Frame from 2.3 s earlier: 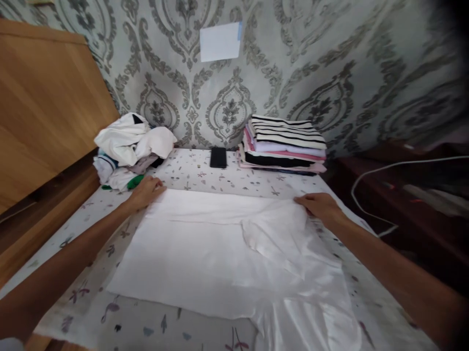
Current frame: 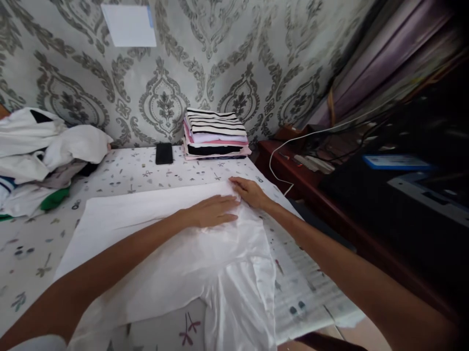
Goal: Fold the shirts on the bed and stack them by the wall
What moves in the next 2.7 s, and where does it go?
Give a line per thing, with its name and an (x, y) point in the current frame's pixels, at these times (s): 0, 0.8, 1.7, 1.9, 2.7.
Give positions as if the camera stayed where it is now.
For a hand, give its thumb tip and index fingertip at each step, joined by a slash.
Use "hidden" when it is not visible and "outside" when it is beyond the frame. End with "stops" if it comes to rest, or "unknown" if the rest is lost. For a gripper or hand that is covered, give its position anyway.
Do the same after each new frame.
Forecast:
left hand: (236, 217)/(240, 205) (158, 220)/(164, 211) (138, 205)/(144, 207) (150, 206)/(159, 199) (114, 212)/(109, 196)
right hand: (234, 186)/(228, 180) (231, 229)/(231, 236) (177, 213)/(178, 219) (184, 195)/(180, 192) (230, 187)/(228, 180)

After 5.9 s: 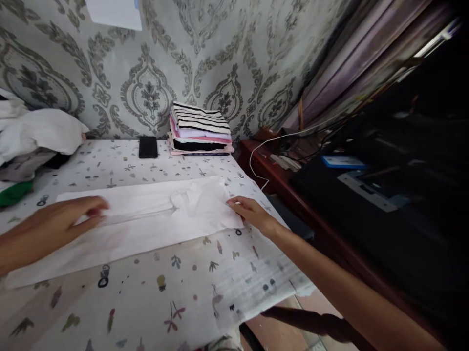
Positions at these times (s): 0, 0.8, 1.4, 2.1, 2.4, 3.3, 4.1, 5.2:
left hand: (102, 214)/(103, 212) (200, 181)/(198, 182) (196, 177)/(201, 178) (218, 210)/(222, 200) (219, 237)/(223, 219) (170, 204)/(170, 200) (174, 201)/(174, 194) (158, 192)/(165, 184)
right hand: (226, 202)/(226, 206) (240, 213)/(233, 201) (238, 209)/(233, 204) (242, 222)/(235, 210) (215, 203)/(201, 198) (198, 189)/(183, 188) (202, 177)/(194, 182) (198, 199)/(195, 185)

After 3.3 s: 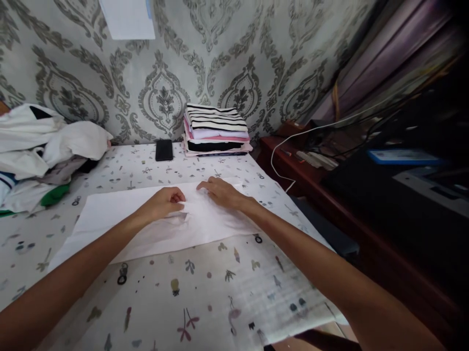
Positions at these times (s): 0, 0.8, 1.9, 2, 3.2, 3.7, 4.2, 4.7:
left hand: (183, 207)/(183, 203) (187, 204)/(187, 197) (171, 195)/(178, 187) (165, 198)/(171, 195) (78, 214)/(87, 213) (63, 237)/(70, 228) (101, 222)/(98, 203) (103, 199)/(97, 188)
right hand: (213, 192)/(197, 190) (216, 179)/(208, 184) (212, 203)/(209, 187) (210, 201)/(205, 187) (173, 223)/(167, 204) (145, 242)/(137, 225) (140, 235)/(140, 213) (140, 232)/(141, 211)

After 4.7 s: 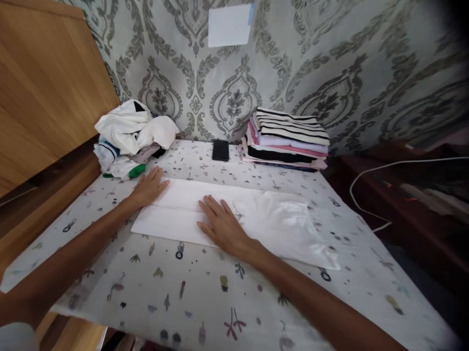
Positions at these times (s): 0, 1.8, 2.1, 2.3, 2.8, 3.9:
right hand: (199, 221)/(199, 202) (335, 207)/(326, 204) (325, 211)/(319, 213) (321, 235)/(324, 246) (283, 210)/(281, 198) (298, 238)/(287, 238)

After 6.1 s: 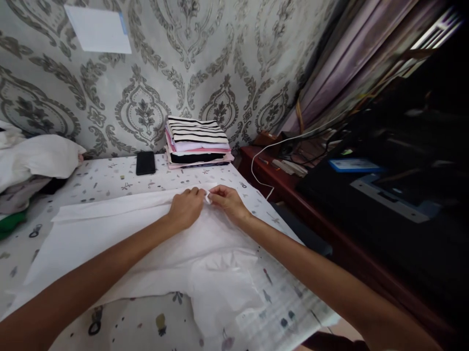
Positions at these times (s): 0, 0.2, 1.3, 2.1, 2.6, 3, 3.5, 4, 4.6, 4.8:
left hand: (200, 202)/(203, 198) (196, 189)/(196, 191) (201, 210)/(200, 215) (64, 212)/(74, 212) (51, 231)/(58, 233) (54, 245)/(59, 245) (113, 221)/(119, 218) (119, 218)/(128, 213) (196, 203)/(203, 196) (204, 206)/(208, 195)
right hand: (207, 195)/(211, 194) (217, 189)/(221, 191) (214, 195)/(210, 185) (198, 196)/(197, 196) (205, 207)/(203, 209) (211, 212)/(203, 212) (217, 179)/(222, 191) (220, 184)/(221, 188) (221, 184)/(217, 181) (214, 194)/(212, 194)

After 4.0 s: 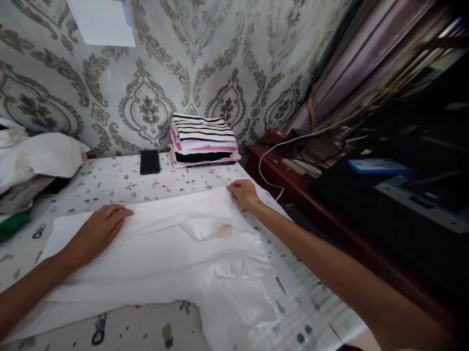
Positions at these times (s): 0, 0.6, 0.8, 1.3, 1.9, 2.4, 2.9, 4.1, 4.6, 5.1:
left hand: (124, 221)/(133, 215) (203, 206)/(210, 199) (211, 209)/(215, 197) (198, 201)/(203, 196) (153, 213)/(158, 198) (120, 207)/(123, 200) (197, 226)/(210, 214) (189, 235)/(205, 234) (183, 236)/(188, 234) (183, 223)/(187, 222)
right hand: (228, 186)/(229, 190) (229, 186)/(225, 183) (222, 196)/(219, 196) (219, 200)/(213, 199) (208, 209)/(201, 193) (220, 195)/(212, 189) (226, 234)/(211, 211) (232, 216)/(228, 222) (219, 248)/(210, 233) (215, 254)/(204, 231)

